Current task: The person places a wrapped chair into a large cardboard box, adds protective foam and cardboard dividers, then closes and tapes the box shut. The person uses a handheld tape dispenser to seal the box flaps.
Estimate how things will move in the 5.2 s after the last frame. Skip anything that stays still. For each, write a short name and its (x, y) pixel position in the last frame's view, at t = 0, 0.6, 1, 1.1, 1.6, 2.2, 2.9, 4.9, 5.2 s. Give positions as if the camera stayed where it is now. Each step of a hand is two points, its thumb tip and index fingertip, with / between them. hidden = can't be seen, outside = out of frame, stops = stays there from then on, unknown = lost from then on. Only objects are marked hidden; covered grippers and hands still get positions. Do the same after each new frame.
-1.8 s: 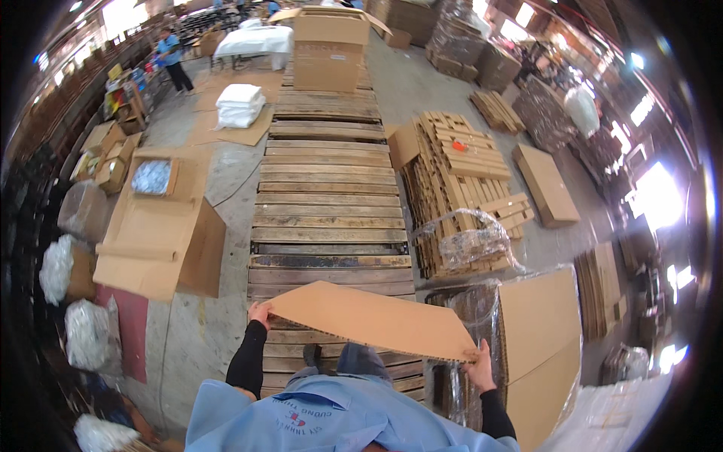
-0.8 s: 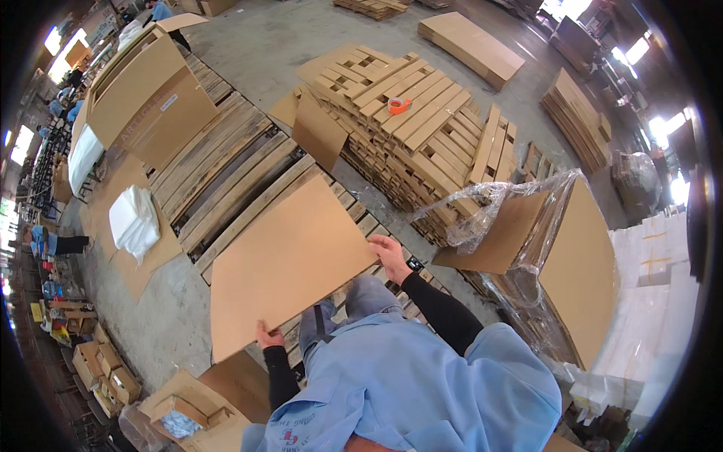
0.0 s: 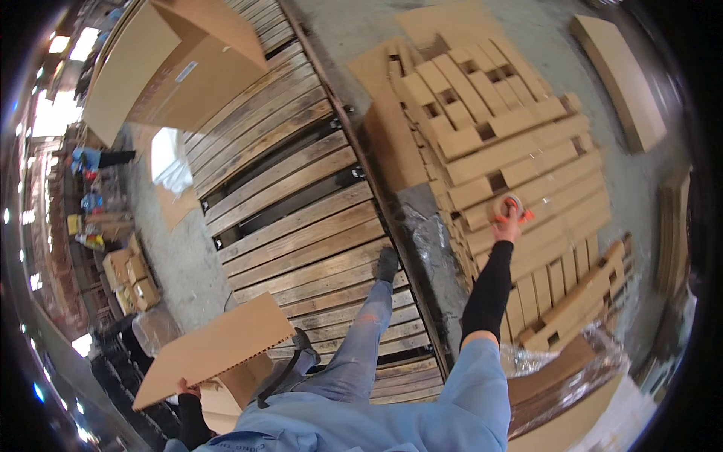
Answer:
flat honeycomb cardboard sheet: (215, 348) (210, 282) (153, 165) (139, 144) (137, 43) (148, 39) (150, 39) (162, 38) (172, 37)
orange tape dispenser: (509, 209) (430, 212) (168, 126) (148, 108) outside outside outside (143, 6) (144, 7)
left hand: (179, 370)/(181, 368) (176, 336)/(179, 333) (127, 262)/(129, 255) (116, 236)/(117, 231) (96, 113)/(98, 113) (105, 94)/(109, 99) (105, 91)/(101, 96) outside (135, 34)/(135, 35)
right hand: (513, 207)/(509, 212) (436, 217)/(430, 211) (184, 132)/(189, 119) (163, 108)/(165, 100) outside outside outside (156, 4)/(156, 1) (149, 9)/outside

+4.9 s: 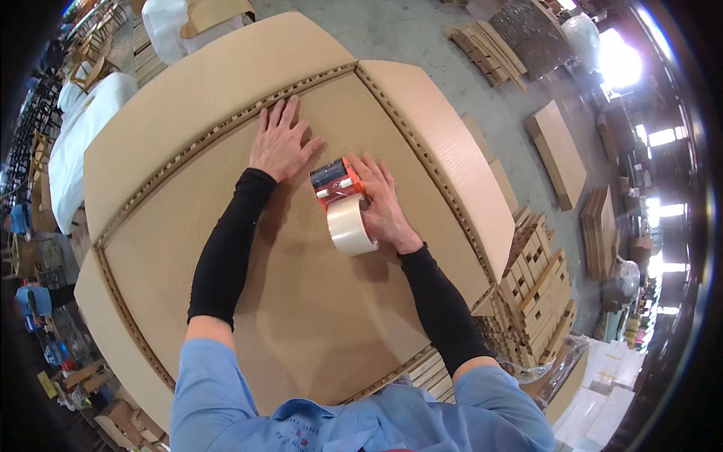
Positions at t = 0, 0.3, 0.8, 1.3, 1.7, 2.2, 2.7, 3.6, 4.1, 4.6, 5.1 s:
flat honeycomb cardboard sheet: (296, 243) (306, 234) (292, 248) (316, 261) (232, 237) stops
orange tape dispenser: (343, 206) (324, 197) (315, 192) (512, 259) (551, 272) (450, 331) (463, 288) (455, 312) (459, 310) (454, 295) (447, 282)
large cardboard chair box: (296, 237) (296, 237) (296, 237) (296, 237) (302, 261) (272, 258) (273, 276) (314, 293) (306, 304) (281, 251) (258, 225)
left hand: (316, 136)/(299, 122) (288, 263)/(270, 257) (379, 330)/(357, 315) (400, 319)/(371, 304) (405, 317)/(375, 302) (256, 408)/(243, 419) (258, 442)/(245, 429) (260, 432)/(256, 436) (269, 441)/(262, 429) (260, 431)/(258, 416) (232, 426)/(242, 408)
right hand: (353, 200)/(335, 179) (319, 197)/(322, 167) (308, 189)/(313, 171) (503, 248)/(496, 236) (541, 253)/(534, 232) (435, 315)/(423, 293) (473, 255)/(460, 256) (457, 282)/(447, 272) (459, 283)/(451, 276) (452, 274)/(445, 271) (443, 269)/(433, 268)

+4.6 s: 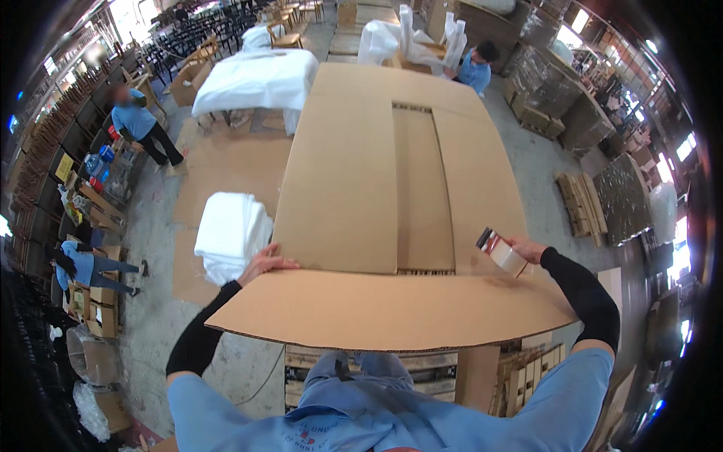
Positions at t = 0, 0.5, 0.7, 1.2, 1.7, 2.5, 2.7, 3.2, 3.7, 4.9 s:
orange tape dispenser: (502, 252) (500, 246) (499, 249) (516, 137) (468, 212) stops
large cardboard chair box: (395, 203) (390, 184) (401, 184) (389, 182) (395, 192) (393, 175) (393, 177) (396, 191) (398, 169) (400, 202)
left hand: (285, 273)/(295, 266) (252, 267)/(271, 270) (272, 273)/(241, 269) (376, 207)/(361, 208) (380, 204)/(369, 205) (225, 165)/(225, 166) (253, 181)/(271, 187) (261, 188)/(277, 192) (294, 180)/(286, 180) (482, 243)/(475, 230)
right hand: (501, 256)/(496, 256) (496, 253)/(488, 256) (491, 252)/(482, 256) (516, 151)/(510, 147) (478, 222)/(474, 199) (506, 204)/(519, 210) (505, 208)/(519, 212) (510, 199)/(521, 205) (512, 205)/(525, 210) (493, 207)/(501, 206)

